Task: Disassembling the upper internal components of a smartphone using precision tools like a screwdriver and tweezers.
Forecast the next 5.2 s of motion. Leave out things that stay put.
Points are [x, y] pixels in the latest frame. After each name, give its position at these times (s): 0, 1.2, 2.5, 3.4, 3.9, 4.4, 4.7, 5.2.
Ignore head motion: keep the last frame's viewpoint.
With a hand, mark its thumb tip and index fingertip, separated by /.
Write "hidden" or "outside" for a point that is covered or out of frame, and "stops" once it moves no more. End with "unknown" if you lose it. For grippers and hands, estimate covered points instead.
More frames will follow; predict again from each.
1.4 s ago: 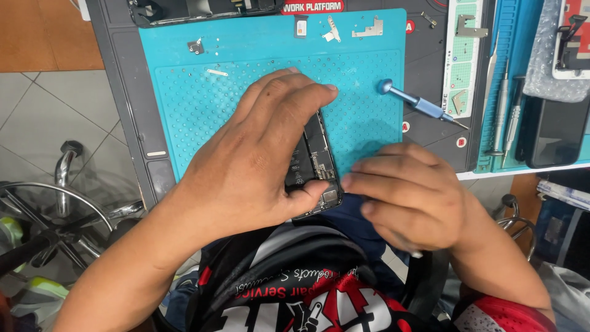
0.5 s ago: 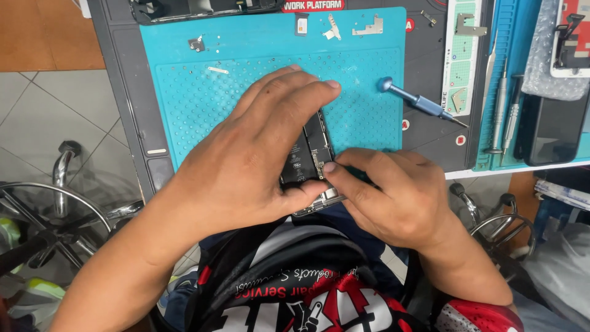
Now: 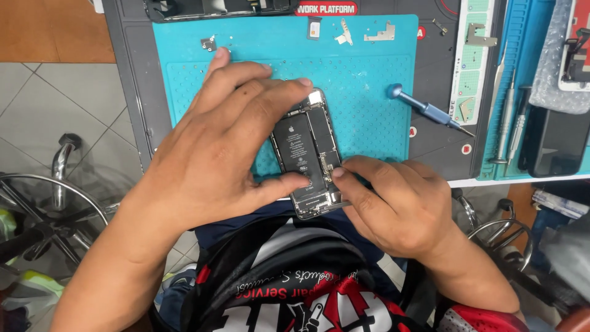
flat metal pry tool: hidden hidden [359, 189] [369, 141] [374, 141] [377, 144] [388, 147] [388, 147]
blue screwdriver: [431, 112] [431, 112] [431, 112] [431, 112] [431, 112] [431, 112] [423, 107] [487, 123]
left hand: [313, 185]/[301, 95] [311, 186]/[303, 96] [313, 179]/[320, 100] [261, 134]/[321, 102] [257, 118]/[323, 100] [253, 110]/[318, 100] [255, 119]/[319, 102] [258, 118]/[314, 107]
right hand: [346, 197]/[339, 175] [344, 198]/[338, 176] [354, 209]/[353, 168] [387, 153]/[381, 142] [397, 148]/[390, 147] [398, 155]/[399, 151] [416, 107]/[419, 101] [517, 130]/[540, 111]

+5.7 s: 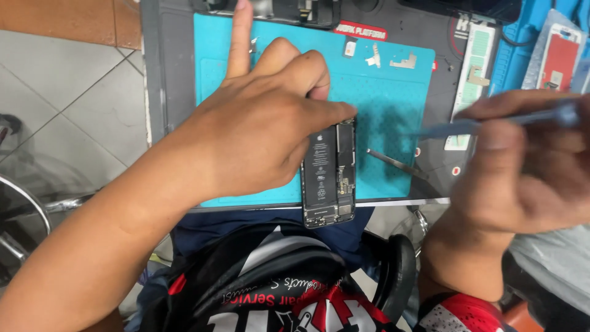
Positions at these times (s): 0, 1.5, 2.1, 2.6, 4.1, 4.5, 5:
opened smartphone: [328, 169] [328, 166] [334, 163] [330, 167] [332, 161] [332, 161] [333, 151]
black and grey screwdriver: [501, 156] [501, 156] [500, 138] [523, 177] [422, 108] [422, 100] [425, 96]
left hand: [297, 122]/[348, 116] [302, 121]/[357, 113] [302, 122]/[359, 112] [292, 130]/[356, 95] [277, 88]/[318, 64] [281, 88]/[323, 70] [284, 87]/[327, 82]
right hand: [497, 113]/[493, 112] [521, 189]/[518, 177] [490, 152]/[501, 153] [517, 198]/[543, 184] [399, 119]/[473, 88] [396, 120]/[469, 90] [403, 131]/[477, 99]

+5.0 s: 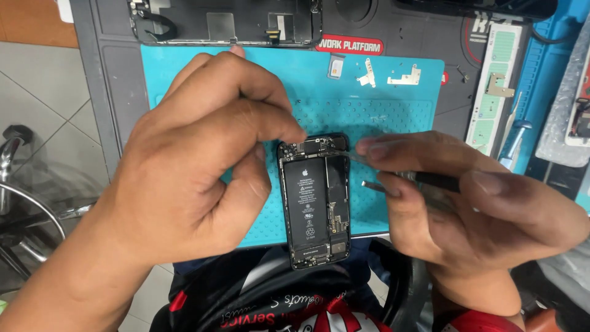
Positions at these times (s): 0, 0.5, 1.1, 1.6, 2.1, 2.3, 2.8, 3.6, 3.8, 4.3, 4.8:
opened smartphone: [314, 200] [314, 196] [316, 193] [316, 195] [320, 204] [319, 206] [321, 206] [322, 208] [323, 209] [320, 207] [317, 208]
flat metal pry tool: [374, 186] [374, 186] [374, 186] [374, 186] [374, 186] [374, 186] [374, 186] [395, 191] [395, 196] [481, 186] [390, 194]
black and grey screwdriver: [410, 175] [407, 181] [409, 184] [413, 181] [413, 177] [412, 175] [530, 185] [447, 143] stops
left hand: [242, 142]/[294, 133] [249, 143]/[296, 140] [246, 137]/[294, 136] [223, 136]/[264, 129] [262, 159]/[304, 143] [309, 148]/[318, 141] [314, 141]/[340, 142] [298, 142]/[328, 154] [301, 142]/[342, 150] [295, 139]/[338, 148] [302, 144]/[336, 149]
right hand: [394, 187]/[486, 178] [430, 189]/[382, 160] [420, 194]/[379, 157] [427, 188]/[394, 161] [391, 187]/[467, 160] [415, 183]/[402, 160] [524, 193]/[520, 235] [415, 222]/[420, 194] [425, 227]/[417, 197] [439, 219]/[444, 210] [354, 185]/[362, 185]

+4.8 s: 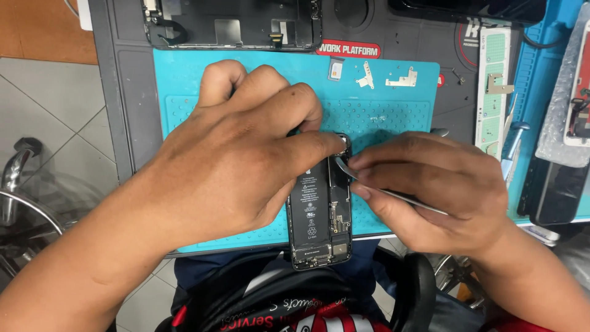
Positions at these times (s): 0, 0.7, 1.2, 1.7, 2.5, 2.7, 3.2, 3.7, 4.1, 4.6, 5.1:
opened smartphone: [319, 202] [323, 203] [323, 201] [322, 202] [322, 205] [321, 206] [330, 204] [335, 200] [333, 200] [332, 199] [333, 195]
flat metal pry tool: [391, 193] [378, 177] [345, 163] [387, 185] [393, 151] [391, 147] [401, 139] [406, 132] [407, 131] stops
left hand: [304, 142]/[337, 146] [301, 138]/[337, 143] [303, 136]/[337, 143] [256, 146]/[321, 137] [256, 149]/[316, 138] [258, 142]/[314, 142] [259, 139]/[319, 142] [259, 136]/[313, 136] [255, 142]/[315, 134] [256, 143]/[317, 135] [265, 138]/[319, 133]
right hand: [355, 182]/[363, 182] [361, 176]/[351, 171] [358, 174]/[354, 170] [368, 178]/[364, 170] [351, 164]/[368, 157] [349, 162]/[368, 156] [356, 158]/[363, 150] [355, 158]/[364, 145] [359, 157]/[365, 145] [360, 156]/[368, 145] [360, 154]/[372, 151]

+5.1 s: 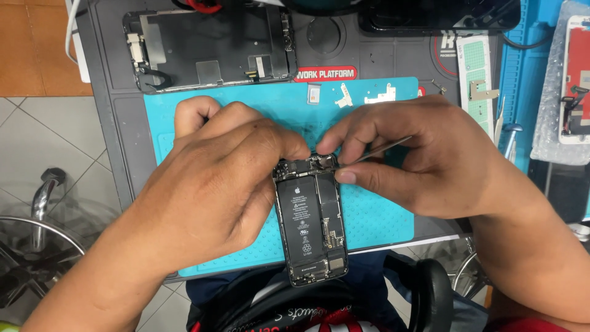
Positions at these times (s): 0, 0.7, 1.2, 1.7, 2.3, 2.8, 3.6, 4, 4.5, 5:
flat metal pry tool: [376, 151] [377, 151] [447, 197] [349, 275] [423, 206] stops
left hand: [248, 167]/[296, 159] [249, 164]/[297, 158] [268, 172]/[313, 181] [257, 171]/[323, 174] [250, 174]/[315, 158] [264, 181]/[312, 156] [316, 237]/[319, 163] [314, 236]/[317, 163] [315, 237]/[317, 164] [311, 234]/[321, 171]
right hand: [340, 175]/[351, 171] [347, 172]/[353, 166] [387, 211]/[404, 200] [389, 301]/[369, 285] [383, 252]/[397, 236] [323, 256]/[344, 244] [322, 259]/[346, 253] [326, 257]/[344, 254] [327, 255]/[348, 244] [323, 255]/[345, 247]

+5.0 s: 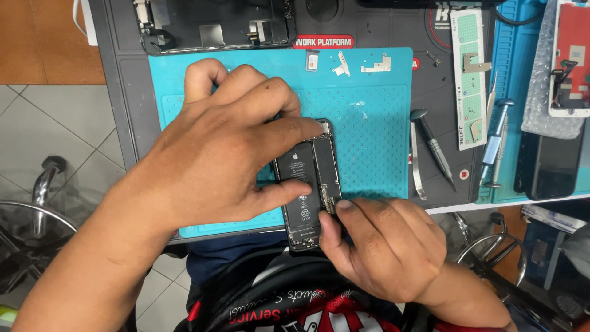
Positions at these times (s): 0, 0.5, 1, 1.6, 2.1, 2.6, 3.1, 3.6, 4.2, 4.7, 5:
flat metal pry tool: [416, 161] [416, 161] [416, 161] [416, 161] [416, 161] [416, 161] [416, 161] [416, 161] [434, 151] [496, 160] [363, 176]
left hand: [309, 195]/[320, 132] [308, 197]/[320, 132] [309, 197]/[319, 131] [309, 197]/[317, 131] [309, 198]/[316, 132] [309, 197]/[319, 131] [308, 197]/[319, 131] [309, 190]/[320, 130] [301, 187]/[316, 131] [303, 185]/[316, 129] [306, 186]/[321, 129]
right hand: [321, 215]/[341, 207] [318, 217]/[338, 213] [317, 218]/[337, 214] [321, 217]/[339, 217] [326, 217]/[342, 216] [320, 218]/[338, 217] [314, 211]/[346, 196] [422, 196]/[432, 170] [471, 176]/[454, 171] [476, 189]/[477, 173] [348, 188]/[348, 180]

